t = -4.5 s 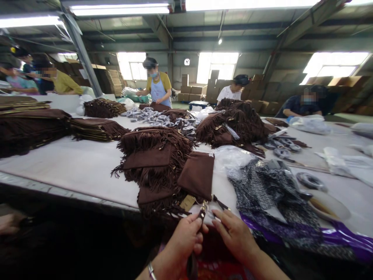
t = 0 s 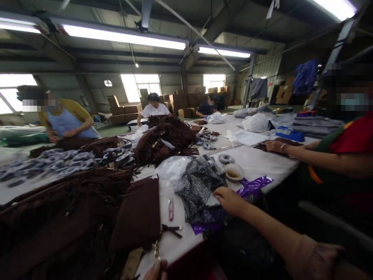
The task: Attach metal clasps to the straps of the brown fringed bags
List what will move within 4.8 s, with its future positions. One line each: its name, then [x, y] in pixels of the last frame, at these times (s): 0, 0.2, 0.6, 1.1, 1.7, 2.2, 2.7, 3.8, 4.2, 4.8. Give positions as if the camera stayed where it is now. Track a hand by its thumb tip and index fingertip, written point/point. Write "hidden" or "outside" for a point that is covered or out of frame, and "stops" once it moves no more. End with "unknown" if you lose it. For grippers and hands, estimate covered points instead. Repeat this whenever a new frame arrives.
brown pouch strap with metal clasp: hidden hidden outside outside outside outside outside [159, 277] [159, 279] outside
translucent plastic sleeve: [213, 200] [213, 200] [210, 199] [208, 201] outside outside outside outside outside outside
right hand: [216, 194]/[214, 199] [211, 196]/[203, 191] [214, 194]/[209, 192] [211, 196]/[210, 201] [168, 263]/[175, 269] [159, 268]/[171, 275] [152, 271]/[158, 279] outside outside outside

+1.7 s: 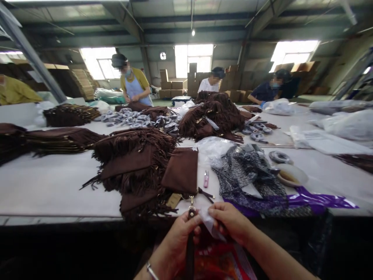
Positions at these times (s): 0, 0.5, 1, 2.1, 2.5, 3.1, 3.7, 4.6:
brown pouch strap with metal clasp: [191, 233] [187, 231] [185, 230] [197, 215] [198, 216] [196, 219] [200, 222] [198, 227]
translucent plastic sleeve: [210, 223] [192, 227] [186, 228] [208, 243] [211, 244] [206, 239] [202, 247] [195, 244]
left hand: [203, 216]/[203, 214] [201, 226]/[200, 218] [197, 225]/[198, 219] [202, 214]/[202, 215] [204, 221]/[205, 220] [204, 226]/[206, 225] [195, 200]/[197, 203] [192, 212]/[193, 214]
right hand: [207, 210]/[211, 218] [200, 209]/[206, 219] [194, 208]/[195, 216] [205, 234]/[209, 247] [207, 237]/[209, 250] [203, 235]/[202, 237] [201, 228]/[203, 238] [193, 215]/[193, 220]

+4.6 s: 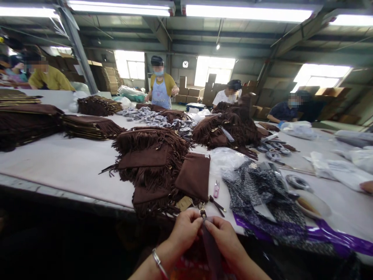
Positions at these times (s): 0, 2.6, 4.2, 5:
brown pouch strap with metal clasp: [207, 235] [215, 247] [208, 242] [201, 240]
translucent plastic sleeve: [212, 249] hidden [209, 243] [200, 236]
left hand: [203, 219]/[203, 221] [203, 208]/[199, 209] [196, 212]/[199, 205] [202, 223]/[203, 228]

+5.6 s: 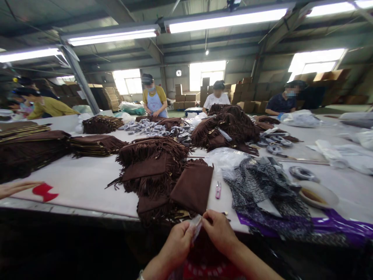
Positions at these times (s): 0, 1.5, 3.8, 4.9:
brown pouch strap with metal clasp: [195, 233] [192, 239] [198, 233] [191, 242]
left hand: [198, 226]/[198, 238] [198, 231]/[197, 241] [199, 235]/[199, 247] [189, 241]/[194, 247]
right hand: [204, 219]/[203, 224] [199, 231]/[195, 234] [268, 202]/[266, 202] [193, 236]/[193, 250]

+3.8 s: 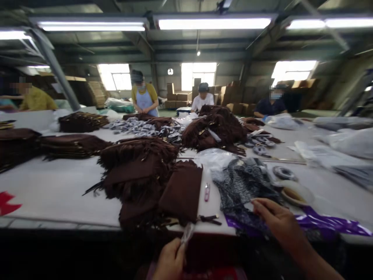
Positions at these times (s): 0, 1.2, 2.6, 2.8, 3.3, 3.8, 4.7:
brown pouch strap with metal clasp: [184, 243] [177, 254] [180, 257] [180, 259] [179, 261] [177, 271] [185, 256]
translucent plastic sleeve: [186, 236] [179, 242] [182, 243] [183, 244] [182, 245] [182, 244] [189, 244]
left hand: [186, 245]/[185, 259] [174, 253]/[180, 260] [183, 250]/[183, 265] [184, 251]/[183, 268] [182, 251]/[183, 260] [183, 256]/[180, 269] [187, 263]/[188, 255]
right hand: [254, 206]/[252, 206] [179, 247]/[179, 262] [183, 250]/[184, 255] [186, 253]/[186, 260] [182, 251]/[180, 252] [181, 248]/[182, 253] [188, 249]/[186, 250]

